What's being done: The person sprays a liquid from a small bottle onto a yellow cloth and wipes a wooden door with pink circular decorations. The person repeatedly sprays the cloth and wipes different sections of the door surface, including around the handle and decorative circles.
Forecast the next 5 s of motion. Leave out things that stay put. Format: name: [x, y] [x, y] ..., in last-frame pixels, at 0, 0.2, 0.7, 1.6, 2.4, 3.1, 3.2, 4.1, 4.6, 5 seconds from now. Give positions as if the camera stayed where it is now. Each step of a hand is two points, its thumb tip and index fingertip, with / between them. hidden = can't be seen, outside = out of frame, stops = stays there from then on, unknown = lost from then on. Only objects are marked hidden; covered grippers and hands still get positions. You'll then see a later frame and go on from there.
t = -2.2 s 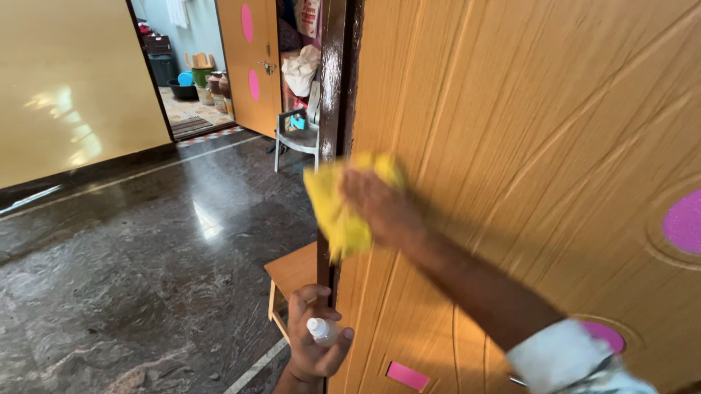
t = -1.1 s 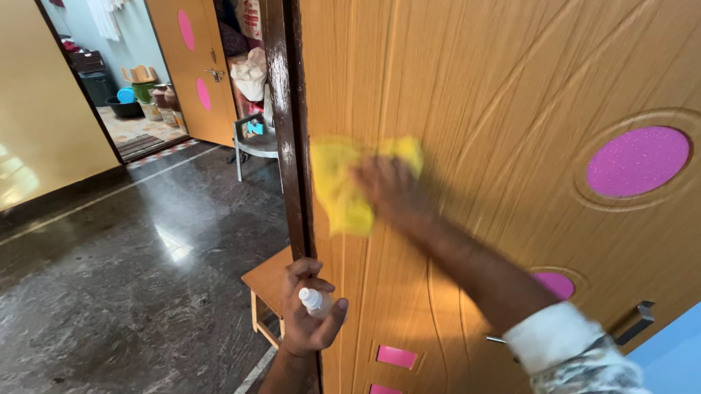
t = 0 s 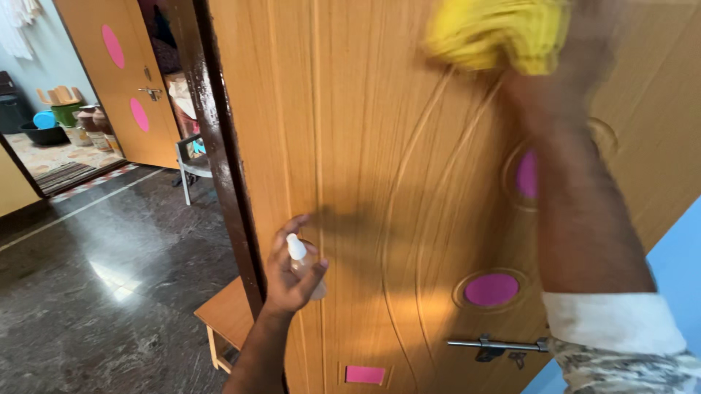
yellow cloth: [498, 31] [694, 57] [299, 196] [398, 157] [426, 27] [572, 178] [554, 203] [551, 340] [555, 345] [546, 341]
small clear spray bottle: [305, 264] [303, 263] [310, 273] [338, 279] [336, 285] [360, 315] [380, 321] [516, 337] [519, 348] [480, 330]
left hand: [323, 260]/[313, 255] [319, 261]/[312, 253] [325, 263]/[316, 259] [354, 280]/[347, 274] [353, 287]/[346, 285] [381, 312]/[369, 293] [392, 315]/[381, 281] [524, 362]/[527, 316] [522, 368]/[528, 325] [519, 372]/[527, 332]
right hand: [519, 20]/[537, 2] [683, 79]/outside [320, 193]/[304, 155] [397, 191]/[431, 139] [421, 41]/[466, 3] [558, 208]/[603, 171] [541, 230]/[569, 204] [553, 357]/[532, 322] [557, 360]/[537, 326] [550, 356]/[533, 326]

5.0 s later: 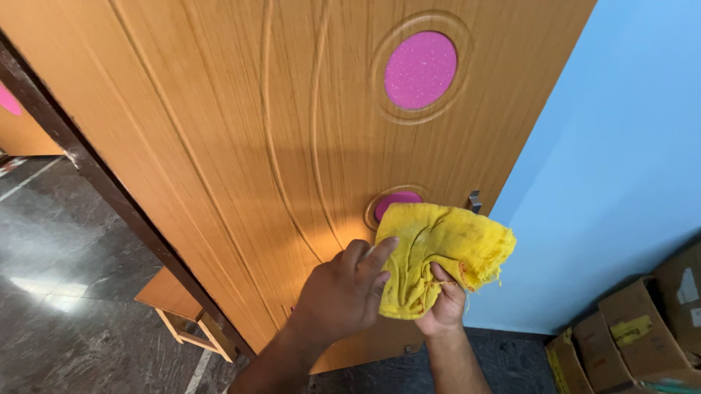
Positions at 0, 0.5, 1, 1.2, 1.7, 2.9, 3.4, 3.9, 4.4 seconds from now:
yellow cloth: [438, 252] [428, 235] [508, 141] [438, 57] [451, 90] [428, 52] [429, 145] [494, 46] [436, 138]
small clear spray bottle: [358, 248] [336, 239] [302, 203] [306, 193] [305, 198] stops
left hand: [387, 278]/[390, 242] [358, 256]/[338, 225] [315, 212]/[311, 189] [323, 201]/[320, 182] [322, 204]/[318, 193] stops
right hand: [440, 264]/[428, 241] [432, 243]/[422, 220] [472, 151]/[496, 130] [433, 84]/[460, 55] [438, 112]/[463, 72] [404, 63]/[429, 36] [419, 159]/[421, 132] [483, 54]/[497, 33] [420, 148]/[440, 121]

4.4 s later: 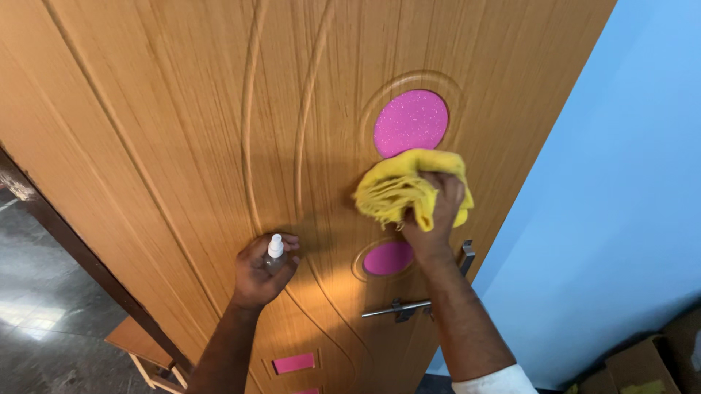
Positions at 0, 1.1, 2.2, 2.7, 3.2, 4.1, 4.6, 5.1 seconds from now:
yellow cloth: [411, 188] [372, 152] [325, 149] [179, 174] outside [438, 33] [98, 74] outside
small clear spray bottle: [275, 254] [271, 258] [263, 259] [263, 263] [259, 265] [267, 268] [266, 265] [270, 262]
left hand: [293, 259]/[288, 248] [289, 260]/[284, 250] [283, 261]/[277, 251] [279, 265]/[276, 246] [272, 268]/[273, 252] [279, 275]/[276, 256] [279, 269]/[275, 248] [284, 266]/[281, 247]
right hand: [395, 197]/[414, 171] [354, 156]/[367, 137] [342, 152]/[316, 128] [182, 179]/[134, 139] outside [411, 24]/[444, 5] [116, 82]/[69, 13] outside

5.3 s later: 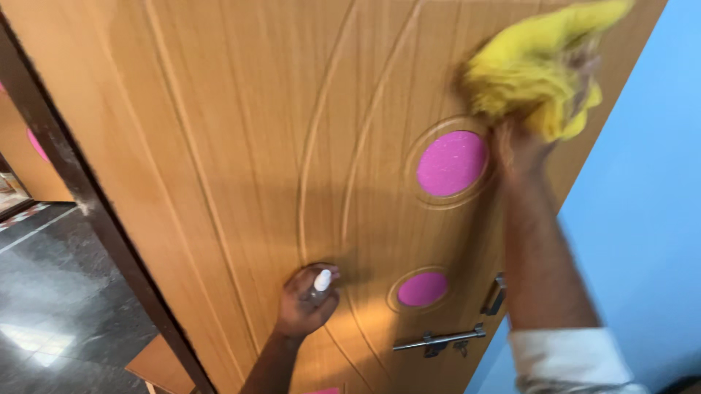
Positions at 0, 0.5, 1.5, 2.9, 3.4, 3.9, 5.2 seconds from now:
yellow cloth: [535, 71] [455, 124] [588, 30] [564, 111] [520, 155] [599, 83] [556, 103]
small clear spray bottle: [318, 288] [318, 290] [306, 296] [415, 269] [420, 269] [417, 276] [417, 275]
left hand: [332, 292]/[331, 273] [334, 291]/[330, 281] [324, 292]/[321, 285] [430, 270]/[428, 252] [435, 268]/[431, 260] [433, 275]/[428, 266] [432, 275]/[428, 267]
right hand: [516, 93]/[542, 66] [471, 129]/[483, 88] [556, 58]/[584, 35] [584, 129]/[571, 119] [517, 175]/[542, 143] [580, 59]/[602, 38] [563, 87]/[564, 66]

